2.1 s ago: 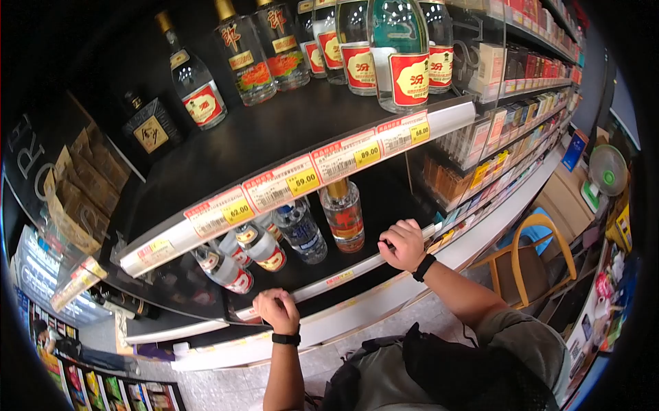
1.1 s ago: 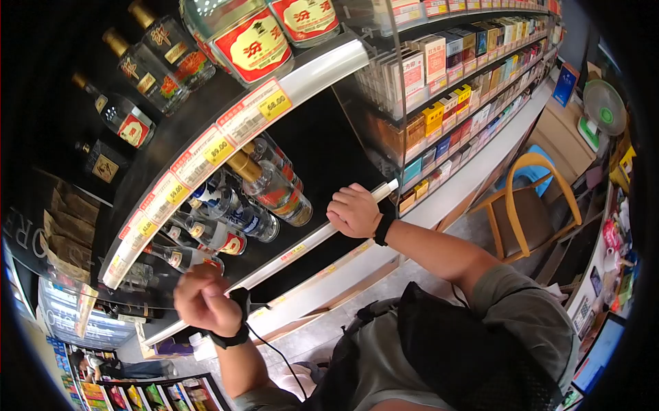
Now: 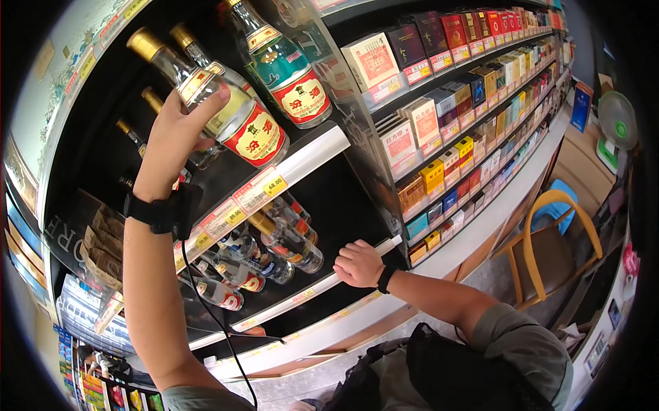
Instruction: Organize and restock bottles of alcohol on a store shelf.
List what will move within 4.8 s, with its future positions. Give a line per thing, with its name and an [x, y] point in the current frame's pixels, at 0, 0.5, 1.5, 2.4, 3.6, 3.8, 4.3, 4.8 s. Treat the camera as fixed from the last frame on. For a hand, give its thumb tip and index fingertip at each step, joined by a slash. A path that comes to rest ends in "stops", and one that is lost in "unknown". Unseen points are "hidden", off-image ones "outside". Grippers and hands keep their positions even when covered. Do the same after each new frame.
clear gold-capped liquor bottle with red and cream label: [229, 111] [178, 188] [330, 296] [330, 211] [312, 190] [309, 190] [309, 189] hidden
left hand: [223, 83]/[212, 93] [191, 196]/[134, 169] [339, 308]/[309, 282] [254, 315]/[250, 312] [261, 311]/[256, 312] stops
right hand: [336, 265]/[344, 264] [337, 266]/[344, 265] [339, 302]/[316, 268] [328, 230]/[327, 194] [303, 201]/[314, 170] [302, 198]/[313, 167] stops

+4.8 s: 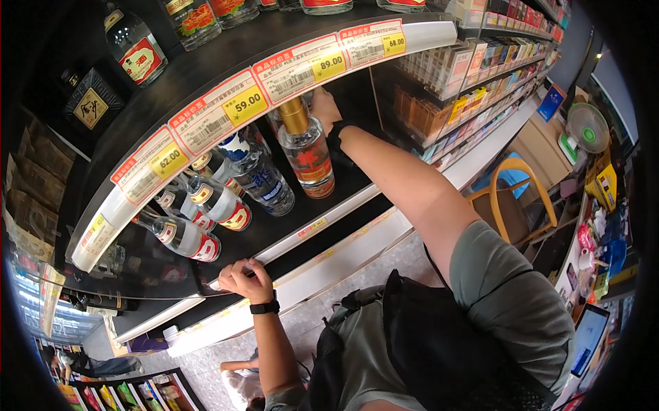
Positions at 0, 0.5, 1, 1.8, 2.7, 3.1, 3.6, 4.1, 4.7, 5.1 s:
clear gold-capped liquor bottle with red and cream label: [326, 5] [326, 5] [326, 5] [326, 5] [326, 5] [326, 5] [326, 5] [326, 5] outside outside
left hand: [249, 257]/[243, 259] [250, 257]/[245, 258] [250, 257]/[245, 259] [252, 258]/[247, 260] [250, 259]/[246, 261] [249, 263]/[246, 263] [333, 255]/[322, 253] outside outside outside
right hand: [297, 105]/[313, 74] [298, 105]/[314, 75] [293, 106]/[312, 76] [288, 107]/[310, 78] [312, 106]/[314, 75] [335, 112]/[329, 68] [383, 182]/[377, 164] [377, 189]/[374, 171] stops

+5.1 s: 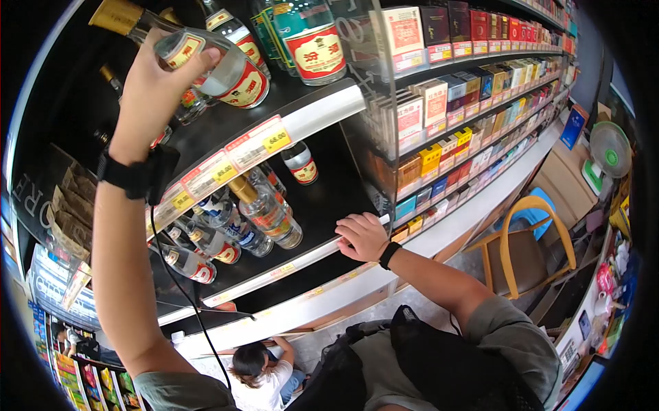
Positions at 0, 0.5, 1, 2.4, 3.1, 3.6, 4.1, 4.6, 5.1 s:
clear gold-capped liquor bottle with red and cream label: [206, 65] [131, 165] [312, 314] [312, 177] [310, 178] [308, 176] [300, 180] [298, 181] [292, 178]
left hand: [211, 51]/[188, 43] [86, 213]/[60, 147] [316, 324]/[293, 291] [243, 274]/[242, 273] stops
right hand: [341, 240]/[339, 228] [342, 239]/[341, 230] [333, 319]/[314, 277] [302, 192]/[309, 156] [321, 141]/[326, 136] [314, 136]/[295, 146] [306, 139]/[293, 146] [303, 141]/[293, 147] [294, 145]/[284, 147]

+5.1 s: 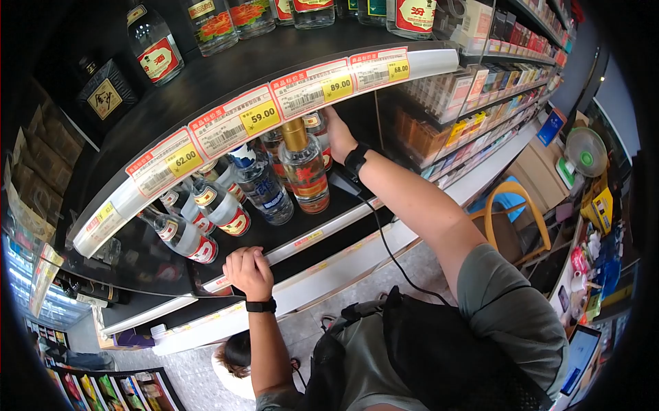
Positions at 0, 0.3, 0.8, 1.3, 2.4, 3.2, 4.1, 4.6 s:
clear gold-capped liquor bottle with red and cream label: [313, 11] [313, 11] [313, 11] [313, 11] [313, 11] [313, 11] outside outside
left hand: [256, 248]/[258, 248] [256, 248]/[259, 248] [257, 249]/[259, 249] [257, 249]/[259, 248] [257, 247]/[258, 248] [257, 252]/[259, 253] outside outside
right hand: [323, 101]/[306, 103] [321, 101]/[302, 105] [319, 102]/[301, 105] [318, 103]/[302, 106] [325, 181]/[324, 162] [335, 186]/[331, 165] [365, 191]/[367, 189] [364, 193]/[369, 191]

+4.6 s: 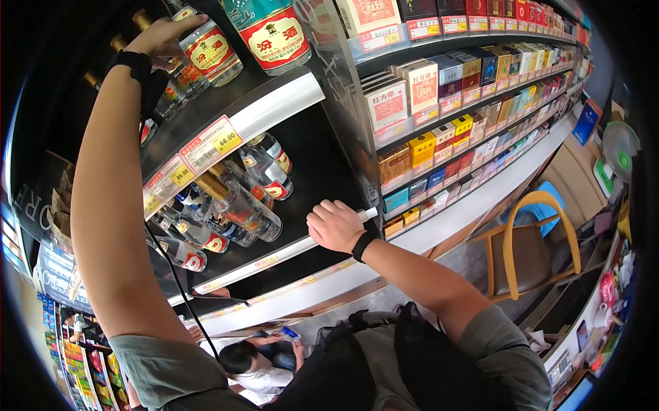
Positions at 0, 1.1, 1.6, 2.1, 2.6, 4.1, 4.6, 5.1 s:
clear gold-capped liquor bottle with red and cream label: [206, 43] hidden [183, 348] [306, 275] [301, 210] [279, 195] stops
right hand: [312, 224]/[317, 222] [308, 225]/[314, 225] [315, 226]/[310, 219] [311, 258]/[284, 228] [292, 225]/[285, 186] [293, 219]/[300, 180] [299, 219]/[301, 205] [300, 221]/[302, 211]

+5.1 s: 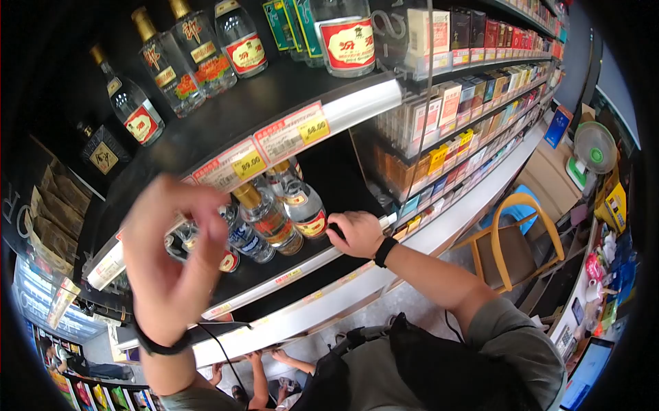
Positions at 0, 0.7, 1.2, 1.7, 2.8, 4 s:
clear gold-capped liquor bottle with red and cream label: [344, 29] [344, 29] [324, 13] [300, 15] [323, 320] [367, 184]
left hand: [224, 237]/[223, 217] outside outside outside [336, 356]/[333, 343] [233, 276]/[235, 273]
right hand: [330, 225]/[332, 215] [334, 225]/[334, 215] [335, 225]/[335, 216] [334, 224]/[335, 217] [371, 326]/[347, 277] [353, 208]/[359, 171]

